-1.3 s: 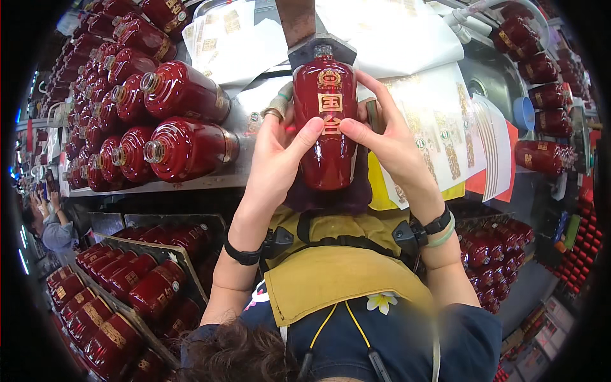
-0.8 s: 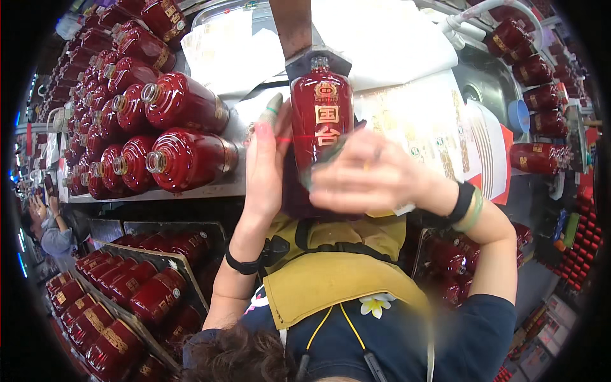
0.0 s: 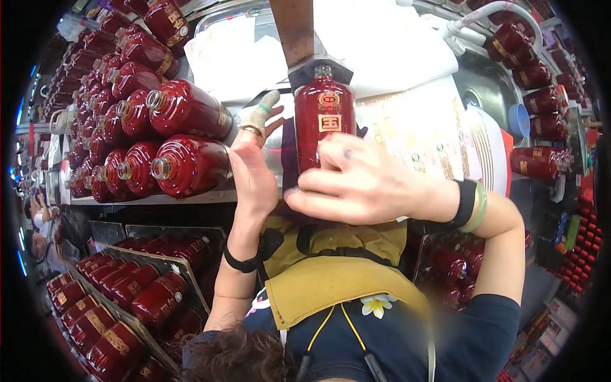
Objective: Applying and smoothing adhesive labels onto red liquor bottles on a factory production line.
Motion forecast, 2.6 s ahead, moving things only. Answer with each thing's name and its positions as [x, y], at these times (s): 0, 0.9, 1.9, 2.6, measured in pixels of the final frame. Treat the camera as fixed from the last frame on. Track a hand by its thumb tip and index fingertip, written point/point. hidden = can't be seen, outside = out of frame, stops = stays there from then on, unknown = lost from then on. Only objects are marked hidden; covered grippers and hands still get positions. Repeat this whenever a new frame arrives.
red liquor bottle with gold characters: [324, 126] [324, 126] [338, 147] [330, 168]
small dark green squeegee: hidden hidden [487, 77] [411, 129]
translucent gold decal label: hidden hidden [459, 91] [374, 152]
left hand: [229, 148]/[273, 94] [277, 200]/[292, 121] [357, 141]/[346, 86] [375, 139]/[379, 110]
right hand: [319, 190]/[302, 187] [456, 58]/[459, 70] [464, 70]/[469, 69] [385, 145]/[363, 126]

